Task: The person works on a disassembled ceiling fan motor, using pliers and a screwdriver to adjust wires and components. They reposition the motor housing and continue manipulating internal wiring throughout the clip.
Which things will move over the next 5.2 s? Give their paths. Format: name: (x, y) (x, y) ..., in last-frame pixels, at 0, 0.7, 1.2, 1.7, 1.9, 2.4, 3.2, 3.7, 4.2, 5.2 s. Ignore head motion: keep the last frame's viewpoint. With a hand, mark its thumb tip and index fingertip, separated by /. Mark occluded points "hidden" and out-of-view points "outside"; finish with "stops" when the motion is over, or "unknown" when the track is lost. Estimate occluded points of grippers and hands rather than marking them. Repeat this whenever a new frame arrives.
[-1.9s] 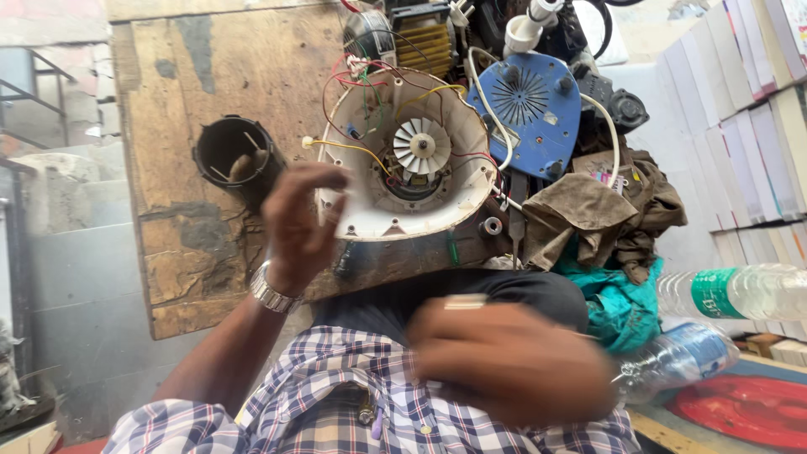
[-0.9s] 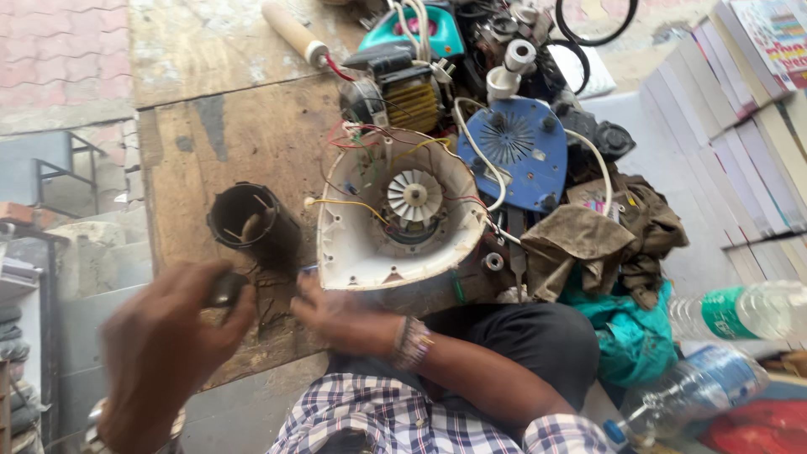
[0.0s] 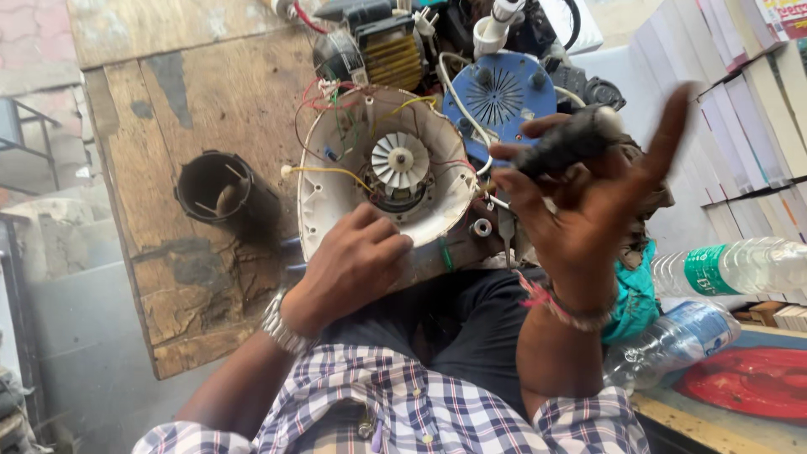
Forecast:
black-handled screwdriver: (549, 151) (475, 148) (474, 148) (468, 152) (469, 157) (461, 154) stops
left hand: (400, 259)/(405, 247) (424, 255)/(426, 245) (425, 251)/(427, 244) stops
right hand: (503, 170)/(583, 112) (454, 166)/(478, 116) (450, 166)/(475, 113) (456, 170)/(473, 117) (446, 177)/(460, 120) (444, 174)/(452, 109) (432, 181)/(441, 117) (443, 174)/(450, 117) (442, 181)/(446, 118) (442, 171)/(453, 107)

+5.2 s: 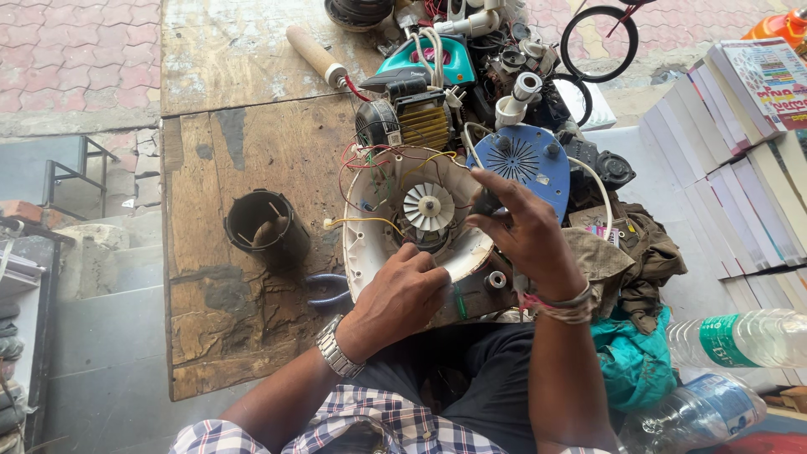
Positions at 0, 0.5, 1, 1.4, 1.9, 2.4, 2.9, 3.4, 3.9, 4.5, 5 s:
right hand: (463, 222)/(475, 167) (469, 219)/(481, 165) (458, 225)/(470, 167) (462, 226)/(480, 168) (463, 229)/(472, 173) (467, 228)/(477, 169) (465, 225)/(473, 172) (465, 223)/(477, 168) (461, 229)/(466, 175) (463, 229)/(464, 180) (464, 224)/(478, 165)

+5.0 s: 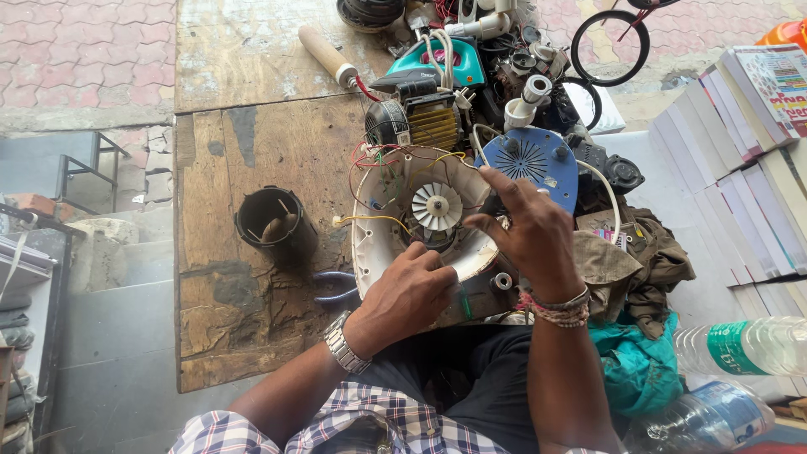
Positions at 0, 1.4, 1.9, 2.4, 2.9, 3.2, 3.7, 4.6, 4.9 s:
black-handled screwdriver: (490, 207) (485, 211) (479, 214) (488, 214) (497, 201) (515, 170) (414, 168) (423, 160) (423, 160)
right hand: (471, 224)/(486, 166) (473, 224)/(477, 174) (472, 229)/(466, 187) (482, 222)/(479, 186) (482, 207)/(493, 165) (497, 181)/(541, 136) (405, 181)/(403, 133) (410, 173)/(412, 122) (411, 174)/(412, 123)

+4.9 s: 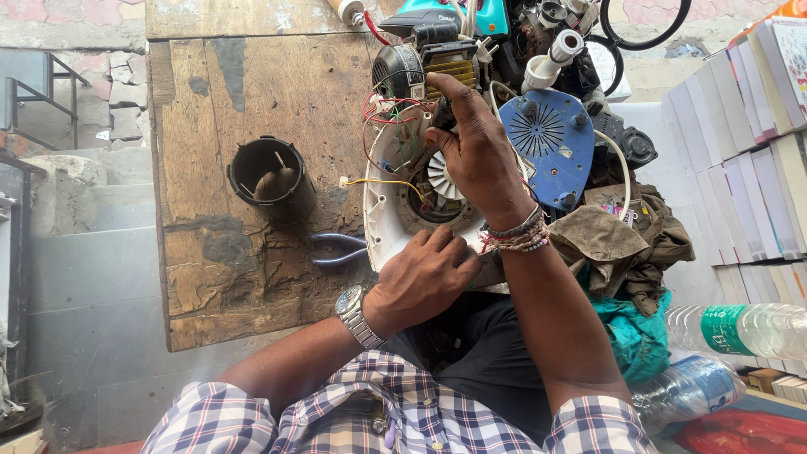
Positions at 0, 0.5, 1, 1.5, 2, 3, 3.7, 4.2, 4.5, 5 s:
black-handled screwdriver: (440, 120) (429, 125) (426, 142) (427, 141) (428, 137) (448, 127) (447, 126) (451, 124) (454, 124) (448, 127)
right hand: (424, 134)/(434, 76) (416, 140)/(409, 83) (415, 157)/(408, 106) (418, 156)/(411, 105) (417, 151)/(414, 100) (429, 136)/(443, 82) (430, 135)/(441, 81) (432, 134)/(446, 81) (433, 133)/(450, 82) (426, 136)/(447, 78)

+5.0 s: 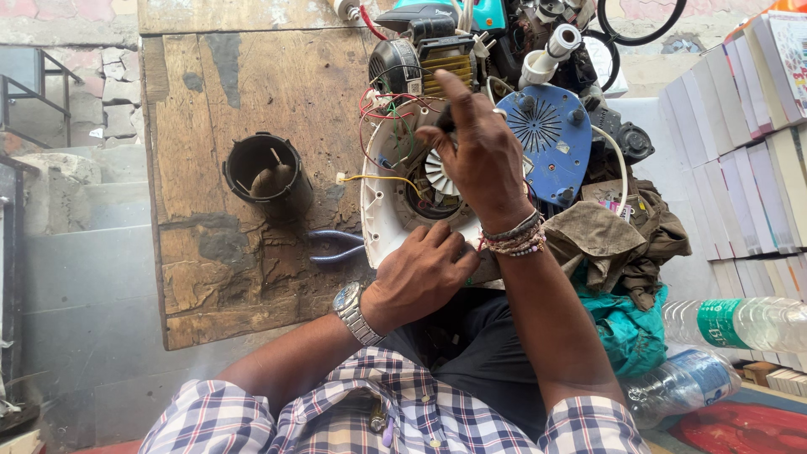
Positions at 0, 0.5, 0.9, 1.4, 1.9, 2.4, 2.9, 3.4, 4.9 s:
black-handled screwdriver: (445, 122) (431, 120) (417, 112) (422, 106) (415, 100) (413, 104) (417, 106) (411, 111) (405, 102)
left hand: (460, 267)/(464, 254) (456, 266)/(457, 256) (449, 265)/(453, 255) (419, 148)/(403, 86) (427, 120)/(434, 91) (434, 136)/(432, 99) (436, 136)/(433, 102) (439, 136)/(431, 114) (425, 138)/(419, 71)
right hand: (423, 132)/(444, 73) (408, 135)/(411, 82) (394, 135)/(408, 67) (402, 117)/(424, 88) (412, 109)/(406, 56) (411, 115)/(415, 87) (404, 101)/(428, 76) (399, 120)/(393, 88) (391, 115)/(408, 78)

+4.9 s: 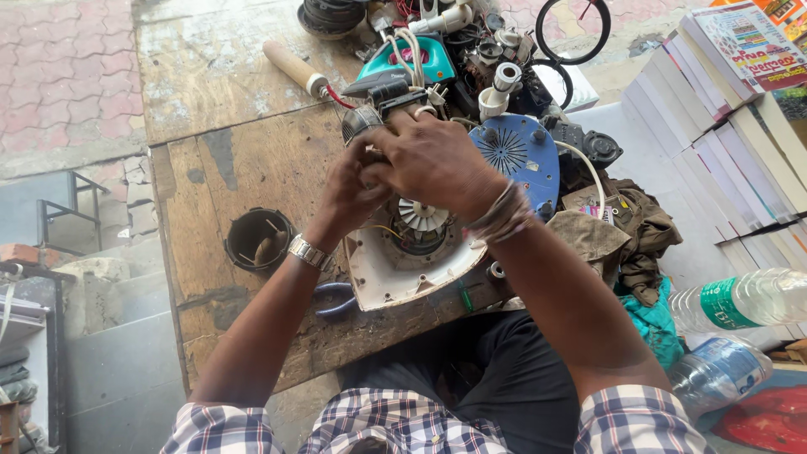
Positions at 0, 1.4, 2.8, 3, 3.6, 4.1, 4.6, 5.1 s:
black-handled screwdriver: (376, 156) (390, 168) (387, 172) (383, 170) (383, 168) (384, 164) (382, 165) (378, 168)
left hand: (402, 183)/(385, 127) (416, 183)/(402, 156) (417, 183)/(400, 160) (417, 183)/(405, 153) (414, 185)/(399, 158) (415, 182)/(396, 154) (413, 181)/(402, 161) (414, 182)/(406, 155)
right hand: (363, 170)/(372, 136) (403, 159)/(379, 151) (382, 168)/(385, 139) (385, 152)/(407, 141) (377, 175)/(371, 141) (379, 167)/(400, 145) (380, 163)/(401, 148) (375, 175)/(394, 149)

